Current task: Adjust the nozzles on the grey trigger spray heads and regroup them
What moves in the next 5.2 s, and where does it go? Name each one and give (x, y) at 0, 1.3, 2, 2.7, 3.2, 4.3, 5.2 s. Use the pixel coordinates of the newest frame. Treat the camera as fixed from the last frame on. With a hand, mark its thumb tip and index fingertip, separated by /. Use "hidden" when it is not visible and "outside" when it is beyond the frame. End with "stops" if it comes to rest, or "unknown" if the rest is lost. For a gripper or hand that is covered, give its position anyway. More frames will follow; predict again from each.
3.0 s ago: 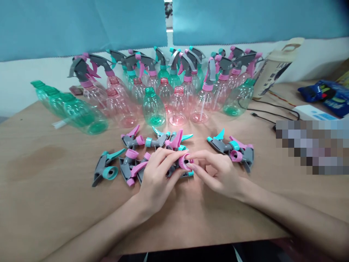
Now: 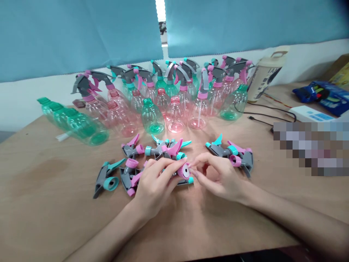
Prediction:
grey spray head with pink trigger and collar: (178, 164) (178, 163) (180, 165) (184, 171) (144, 155) (147, 152) (147, 152)
grey spray head with teal trigger and collar: (219, 149) (219, 149) (219, 149) (219, 149) (219, 149) (232, 148) (202, 173)
left hand: (182, 171)/(186, 163) (183, 171)/(187, 159) (186, 173)/(190, 162) (192, 181)/(197, 166) (147, 164)/(154, 155) (232, 150)/(228, 147) (211, 182)/(206, 176)
right hand: (194, 174)/(193, 171) (194, 173)/(189, 169) (194, 174)/(189, 170) (203, 183)/(195, 181) (248, 168)/(242, 156) (257, 167)/(252, 158) (212, 163)/(216, 171)

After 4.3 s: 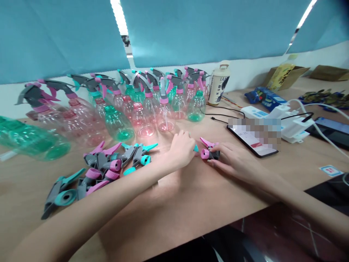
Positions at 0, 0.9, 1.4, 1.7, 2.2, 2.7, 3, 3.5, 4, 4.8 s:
grey spray head with teal trigger and collar: (194, 148) (163, 175) (157, 175) (156, 175) (160, 176) (164, 173) (162, 173) (162, 175) (160, 173) (159, 173)
left hand: (195, 151)/(191, 148) (172, 183)/(166, 178) (164, 179)/(162, 176) (164, 180)/(163, 174) (162, 181)/(165, 175) (168, 182)/(167, 180) (167, 179)/(169, 173) (165, 180)/(169, 175) (164, 179)/(166, 170) (164, 179)/(165, 167)
right hand: (212, 162)/(209, 155) (163, 163)/(171, 171) (159, 181)/(163, 175) (161, 181)/(158, 171) (160, 189)/(162, 175) (159, 189)/(165, 186) (166, 182)/(170, 183) (169, 181)/(168, 186) (170, 162)/(174, 170) (169, 156)/(165, 163)

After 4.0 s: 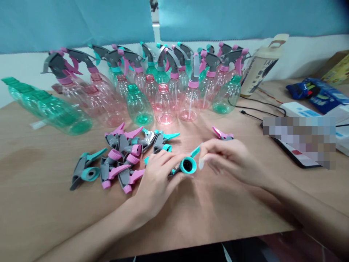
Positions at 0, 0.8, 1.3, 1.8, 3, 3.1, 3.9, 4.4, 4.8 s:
left hand: (187, 171)/(191, 162) (187, 171)/(190, 159) (190, 169)/(192, 158) (193, 175)/(196, 165) (192, 173)/(192, 162) (190, 172)/(191, 162) (191, 172)/(190, 164) (187, 168)/(189, 156) (189, 170)/(191, 156)
right hand: (201, 156)/(203, 164) (201, 148)/(194, 155) (194, 167)/(219, 188) (192, 166)/(218, 181) (196, 173)/(196, 169) (199, 173)/(194, 169) (195, 173)/(188, 170) (196, 168)/(193, 165) (192, 170)/(191, 169)

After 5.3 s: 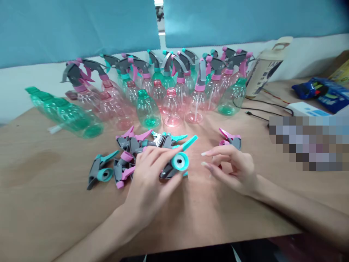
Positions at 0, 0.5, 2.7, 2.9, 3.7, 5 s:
grey spray head with teal trigger and collar: (176, 162) (130, 157) (134, 160) stops
grey spray head with pink trigger and collar: (232, 141) (232, 141) (228, 144) (223, 142) (193, 157) (193, 160)
left hand: (180, 166)/(183, 151) (136, 161)/(141, 145) unknown
right hand: (207, 166)/(206, 156) (211, 167)/(203, 158) (224, 151)/(220, 144) (219, 150)/(216, 143) (202, 167)/(200, 155) (201, 169)/(201, 159)

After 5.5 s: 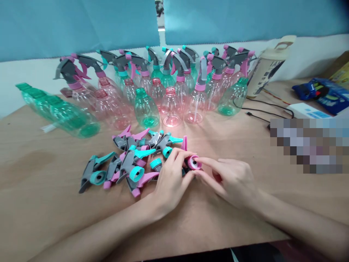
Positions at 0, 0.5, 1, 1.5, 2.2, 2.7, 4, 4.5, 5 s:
left hand: (193, 168)/(195, 160) (193, 167)/(195, 160) (192, 170)/(201, 160) stops
right hand: (199, 173)/(197, 161) (195, 180)/(195, 159) (198, 180)/(195, 164) (197, 181)/(199, 174) (203, 165)/(204, 171) (208, 147)/(216, 147) (206, 147)/(205, 157) (225, 128)/(231, 155) (220, 150)/(207, 159)

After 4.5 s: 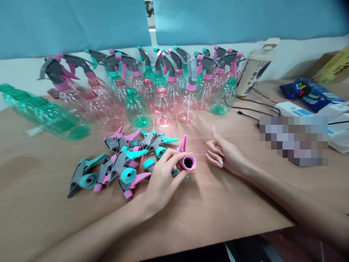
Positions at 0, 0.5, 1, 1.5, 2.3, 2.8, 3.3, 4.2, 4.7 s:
right hand: (215, 128)/(222, 154) (209, 149)/(198, 158) (192, 157)/(188, 151) (191, 162)/(191, 164) (198, 164)/(193, 164) (193, 159)/(194, 162) (191, 162)/(195, 170) (191, 163)/(190, 166) (193, 165)/(196, 169)

